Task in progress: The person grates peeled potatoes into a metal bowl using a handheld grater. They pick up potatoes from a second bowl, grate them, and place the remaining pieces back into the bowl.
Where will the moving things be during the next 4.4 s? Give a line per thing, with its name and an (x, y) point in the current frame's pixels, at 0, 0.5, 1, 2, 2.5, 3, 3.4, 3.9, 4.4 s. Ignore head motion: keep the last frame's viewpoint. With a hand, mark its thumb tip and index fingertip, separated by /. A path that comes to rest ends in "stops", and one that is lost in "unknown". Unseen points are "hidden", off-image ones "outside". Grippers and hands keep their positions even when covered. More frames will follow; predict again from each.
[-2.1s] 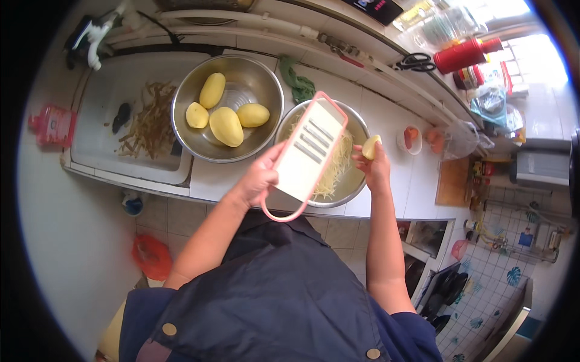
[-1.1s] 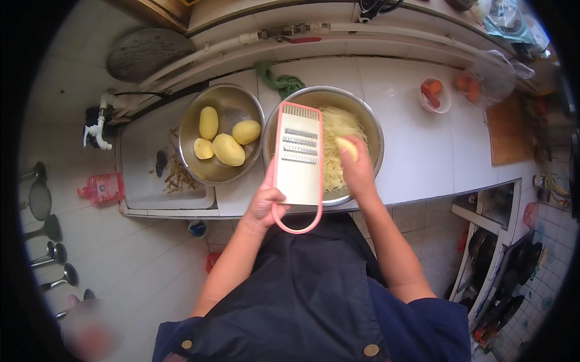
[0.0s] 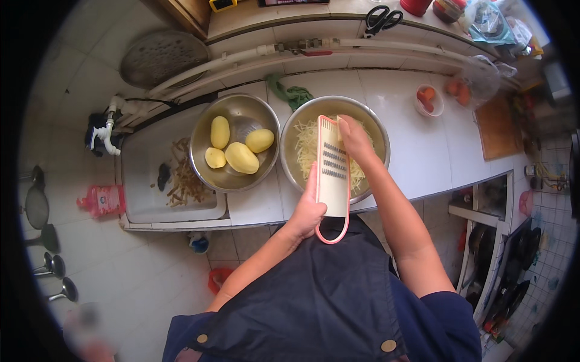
cream grater with pink rim: (333, 171) (327, 159) (327, 158) (334, 170) (337, 175) (336, 172) (331, 176) (328, 166) (332, 175)
small peeled potato piece: (342, 126) (355, 157) (338, 178) (349, 145) (357, 129) (351, 140) (347, 142) (335, 185) (343, 156)
left hand: (327, 209)/(320, 162) (320, 199)/(311, 152) (319, 197)/(309, 153) (329, 206)/(326, 163) (334, 209)/(333, 165) (331, 205)/(329, 162) (323, 208)/(326, 161) (319, 203)/(318, 162) (325, 209)/(324, 165)
right hand: (341, 120)/(340, 114) (363, 145)/(344, 137) (334, 176)/(347, 165) (344, 138)/(353, 129) (352, 120)/(360, 115) (353, 128)/(357, 119) (355, 151)/(350, 129) (343, 195)/(336, 172) (350, 164)/(347, 144)

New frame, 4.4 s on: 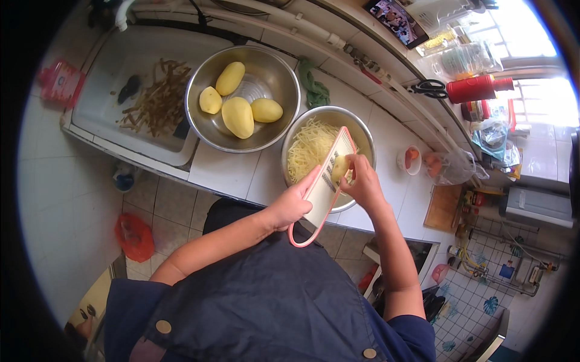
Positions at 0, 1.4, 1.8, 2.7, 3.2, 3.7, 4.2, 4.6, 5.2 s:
cream grater with pink rim: (327, 180) (327, 179) (324, 167) (326, 164) (327, 178) (333, 181) (331, 163) (330, 163) (336, 156)
small peeled potato piece: (340, 168) (342, 156) (323, 183) (326, 180) (342, 158) (353, 144) (335, 159) (330, 161) (324, 181)
left hand: (308, 208)/(322, 168) (312, 207)/(324, 169) (305, 196)/(312, 159) (309, 193)/(314, 156) (311, 205)/(321, 164) (312, 208)/(324, 169) (312, 198)/(317, 158) (312, 197)/(316, 158) (317, 202)/(323, 165)
right hand: (342, 178)/(349, 161) (345, 162)/(354, 148) (326, 193)/(330, 177) (327, 188)/(333, 173) (343, 164)/(350, 151) (348, 144)/(358, 139) (338, 164)/(336, 152) (332, 165)/(332, 165) (327, 184)/(328, 185)

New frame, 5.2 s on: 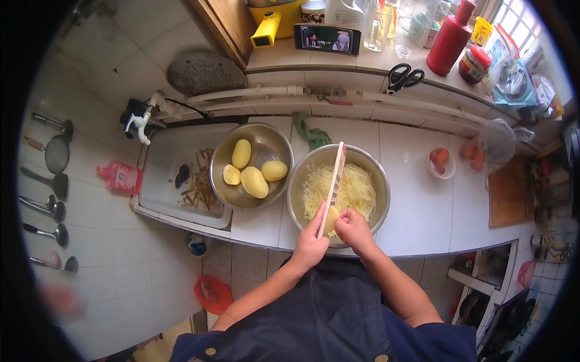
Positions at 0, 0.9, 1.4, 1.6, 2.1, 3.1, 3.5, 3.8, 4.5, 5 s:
cream grater with pink rim: (333, 192) (338, 204) (333, 201) (338, 204) (341, 203) (330, 197) (339, 206) (324, 195) (329, 194) (326, 200)
small peeled potato piece: (332, 218) (358, 171) (342, 199) (356, 181) (361, 175) (332, 215) (364, 167) (326, 218) (332, 208) (329, 220)
left hand: (324, 239)/(323, 204) (323, 247)/(329, 213) (321, 244)/(325, 211) (323, 246)/(325, 214) (326, 248)/(332, 215) (320, 243)/(321, 209) (322, 248)/(326, 215) (318, 236)/(312, 202) (319, 243)/(320, 208) (320, 237)/(314, 204)
right hand: (335, 220)/(337, 221) (359, 173)/(361, 178) (343, 195)/(345, 199) (356, 183)/(358, 186) (362, 176)/(363, 181) (333, 213)/(336, 215) (366, 166)/(366, 168) (330, 217)/(330, 219) (333, 207)/(336, 208) (334, 217)/(336, 222)

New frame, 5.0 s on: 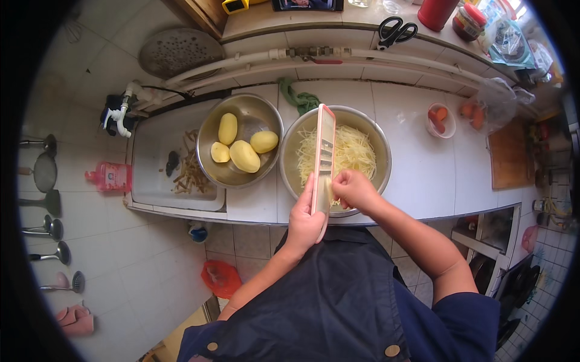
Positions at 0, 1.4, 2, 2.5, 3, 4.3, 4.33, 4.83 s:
small peeled potato piece: (328, 188) (334, 178) (330, 194) (321, 200) (319, 203) (327, 182) stops
right hand: (334, 184)/(336, 189) (337, 180)/(336, 176) (328, 192)/(333, 187) (321, 202)/(323, 202) (322, 205)/(323, 206) (330, 183)/(332, 184) stops

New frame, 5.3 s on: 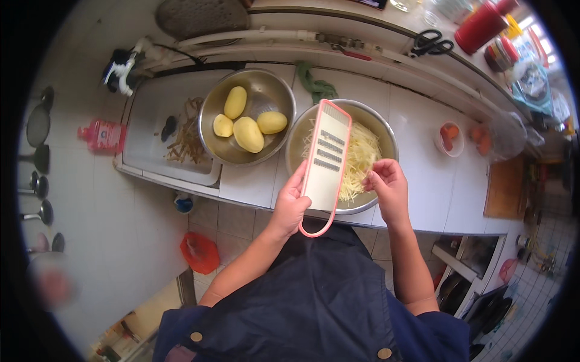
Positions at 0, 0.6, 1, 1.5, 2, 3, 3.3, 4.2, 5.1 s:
cream grater with pink rim: (326, 160) (328, 172) (327, 166) (329, 157) (335, 169) (340, 182) (340, 179) (336, 171) (335, 178)
oval peeled potato: (274, 124) (273, 124) (294, 96) (375, 173) (354, 156) (377, 138) (367, 143) (358, 163) (349, 177)
left hand: (312, 201)/(310, 161) (315, 197)/(323, 164) (318, 191)/(323, 153) (312, 193)/(321, 152) (319, 213)/(333, 165) (324, 213)/(336, 170) (324, 213)/(336, 172) (321, 208)/(330, 168) (322, 209)/(330, 173)
right hand: (370, 173)/(373, 166) (281, 128)/(273, 111) (294, 97)/(302, 79) (402, 171)/(375, 158) (351, 154)/(374, 140) (374, 134)/(394, 127) (367, 141)/(386, 132) (356, 156)/(377, 143) (350, 169)/(371, 157)

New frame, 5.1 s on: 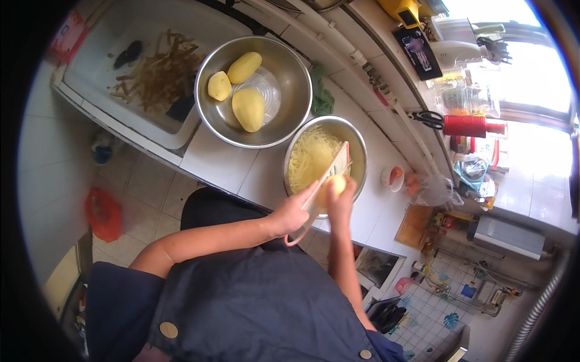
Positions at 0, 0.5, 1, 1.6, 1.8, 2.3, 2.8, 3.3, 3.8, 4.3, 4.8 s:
cream grater with pink rim: (324, 186) (322, 184) (326, 182) (327, 192) (327, 181) (326, 184) (328, 192) (332, 179) (326, 173) (334, 192) (330, 190)
oval peeled potato: (333, 188) (366, 187) (333, 202) (346, 182) (352, 186) (329, 195) (360, 164) (353, 182) (324, 190) (360, 161) (357, 161)
right hand: (332, 180)/(348, 175) (385, 185)/(358, 174) (332, 203)/(343, 188) (345, 181)/(358, 177) (352, 182)/(364, 177) (329, 190)/(345, 184) (358, 163)/(368, 163) (354, 175)/(362, 175) (331, 180)/(343, 179) (361, 159)/(367, 161) (359, 153)/(364, 157)

